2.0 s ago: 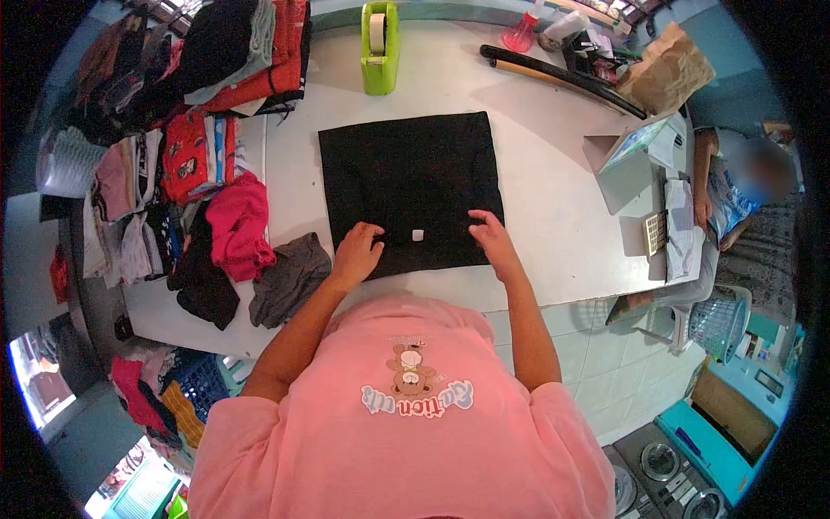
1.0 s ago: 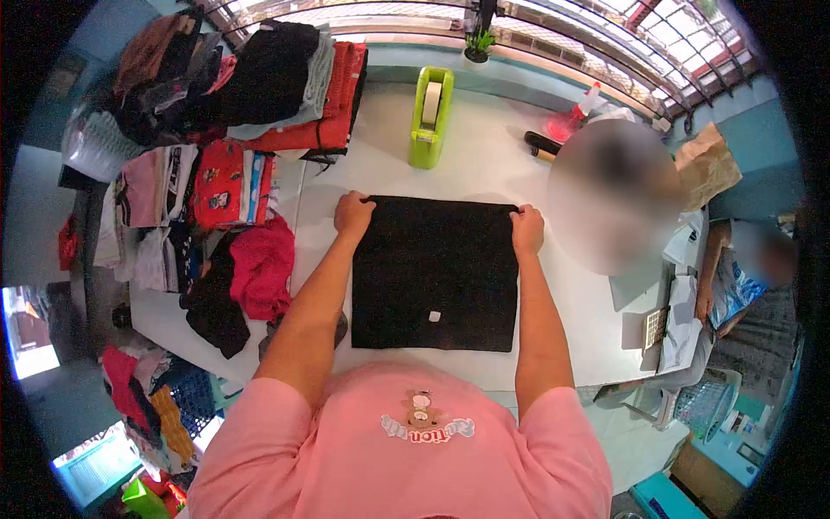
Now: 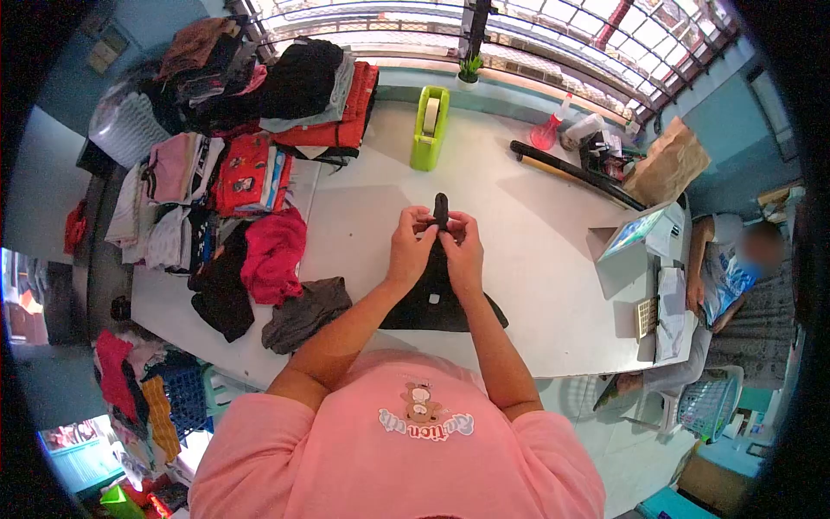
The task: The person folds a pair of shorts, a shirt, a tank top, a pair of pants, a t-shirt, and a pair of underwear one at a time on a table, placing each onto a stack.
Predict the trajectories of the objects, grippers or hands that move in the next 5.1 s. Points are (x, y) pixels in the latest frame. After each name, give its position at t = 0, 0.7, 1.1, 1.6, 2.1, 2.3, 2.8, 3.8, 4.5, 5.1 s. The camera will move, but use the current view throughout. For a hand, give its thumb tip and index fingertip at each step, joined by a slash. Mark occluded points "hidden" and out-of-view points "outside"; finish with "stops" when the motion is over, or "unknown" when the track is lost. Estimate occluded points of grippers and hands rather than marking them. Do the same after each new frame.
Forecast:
black garment with white tag: (437, 275) (421, 217) (416, 167) (416, 295) (415, 281) (410, 277) (194, 229) (166, 234) stops
gray tank top: (305, 314) (305, 314) (305, 314) (305, 314) (305, 314) (305, 314) (305, 314) (305, 314) (308, 321) (330, 246)
left hand: (433, 228)/(423, 209) (381, 178)/(370, 142) (361, 202)/(354, 174) (380, 330)/(380, 313) (363, 268)/(354, 248) (330, 283)/(327, 270) (233, 315)/(229, 303) (248, 315)/(247, 306) (278, 327)/(268, 327) (259, 246)/(254, 244)
right hand: (444, 233)/(452, 215) (492, 178)/(491, 158) (488, 191)/(488, 176) (457, 322)/(458, 311) (438, 281)/(455, 270) (431, 267)/(436, 255) (192, 214)/(179, 194) (163, 304)/(155, 302) (341, 286)/(340, 278) (434, 194)/(427, 174)

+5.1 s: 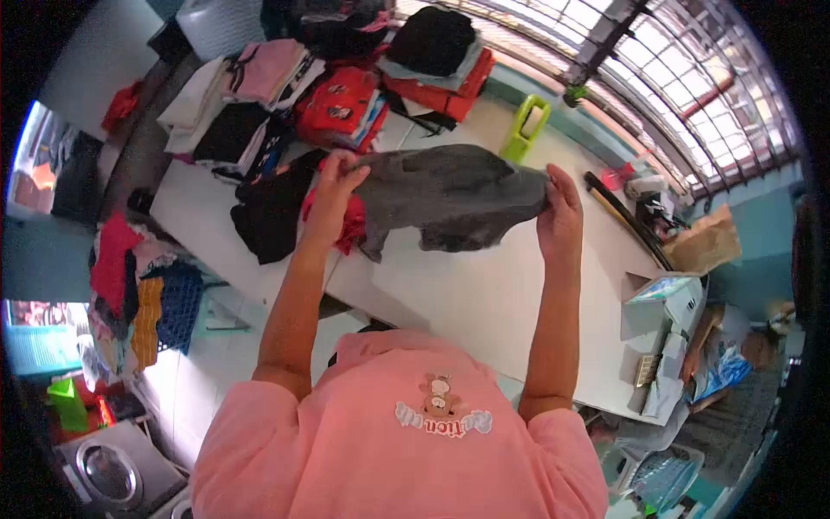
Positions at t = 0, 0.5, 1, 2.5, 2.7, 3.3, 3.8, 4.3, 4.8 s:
gray tank top: (447, 195) (547, 178) (481, 282) (493, 268) (490, 268) (478, 270) (457, 251) (453, 243) (451, 241)
left hand: (364, 169)/(357, 166) (461, 109)/(478, 93) (365, 200)/(375, 188) (428, 274)/(431, 267) (446, 233)/(447, 221) (412, 246)/(413, 233) (419, 232)/(432, 239) (433, 247)/(429, 234) (408, 235)/(409, 216)
right hand: (551, 186)/(549, 167) (637, 184)/(642, 172) (620, 258)/(620, 245) (533, 307)/(535, 302) (545, 275)/(548, 272) (526, 295)/(537, 294) (475, 254)/(488, 234) (434, 298)/(432, 278) (439, 304)/(436, 284)

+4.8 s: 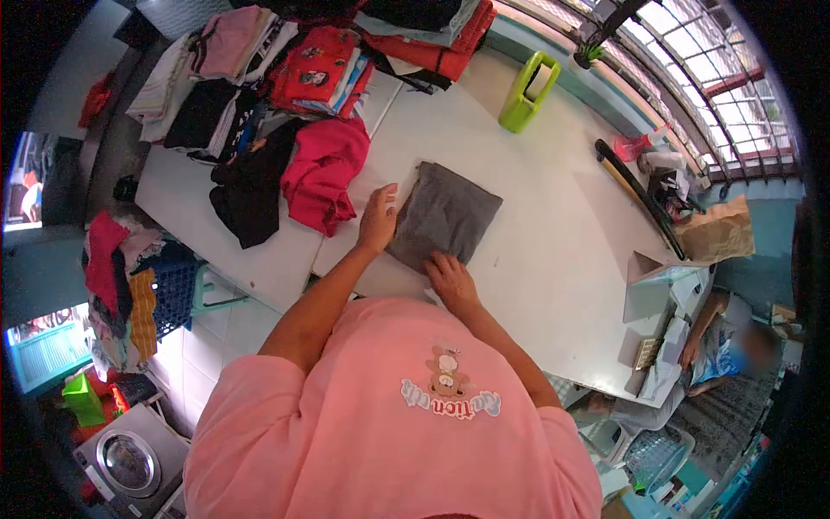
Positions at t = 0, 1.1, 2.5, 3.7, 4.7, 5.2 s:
gray tank top: (445, 217) (419, 236) (195, 115) stops
bright pink shorts: (324, 173) (324, 173) (324, 173) (327, 178) (493, 225) (487, 262)
left hand: (397, 209)/(398, 187) (400, 239)/(404, 241) (173, 114)/(154, 124) (352, 172)/(352, 158) (431, 192)/(445, 160) (409, 228)/(412, 216)
right hand: (432, 282)/(429, 262) (431, 249)/(436, 244) (362, 216)/(359, 218) (377, 182)/(383, 152) (544, 277)/(561, 275) (556, 293)/(573, 289)

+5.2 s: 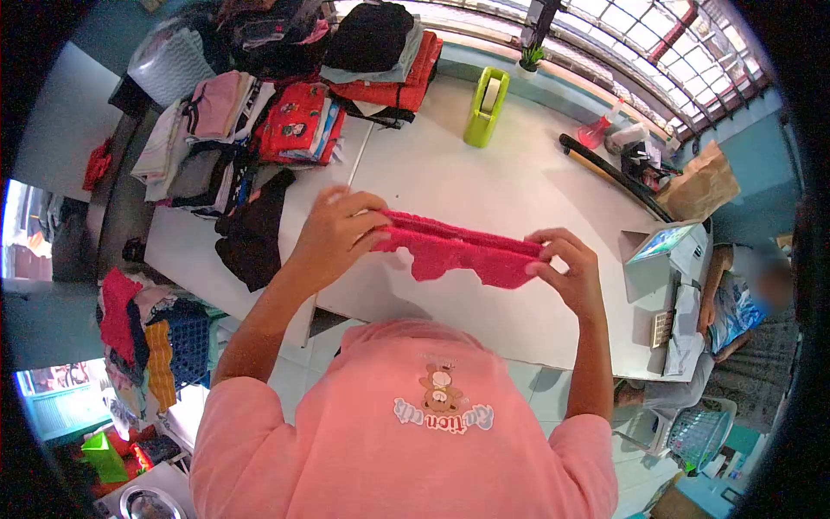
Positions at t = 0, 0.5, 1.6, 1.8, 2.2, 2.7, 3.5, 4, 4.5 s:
bright pink shorts: (456, 252) (457, 235) (472, 183) (459, 233) (450, 257) (454, 240) (432, 280) (416, 283) (365, 96)
left hand: (382, 232)/(383, 222) (439, 220)/(435, 196) (430, 197)/(434, 180) (413, 248)/(421, 243) (401, 269)/(409, 267) (416, 243)/(409, 238) (426, 270)/(426, 245) (415, 280)/(420, 259) (309, 208)/(305, 188)
right hand: (528, 266)/(545, 260) (475, 224)/(478, 216) (483, 239)/(474, 207) (456, 299)/(445, 279) (473, 303)/(464, 289) (476, 252)/(480, 255) (445, 272)/(464, 248) (423, 282)/(424, 237) (378, 82)/(381, 55)

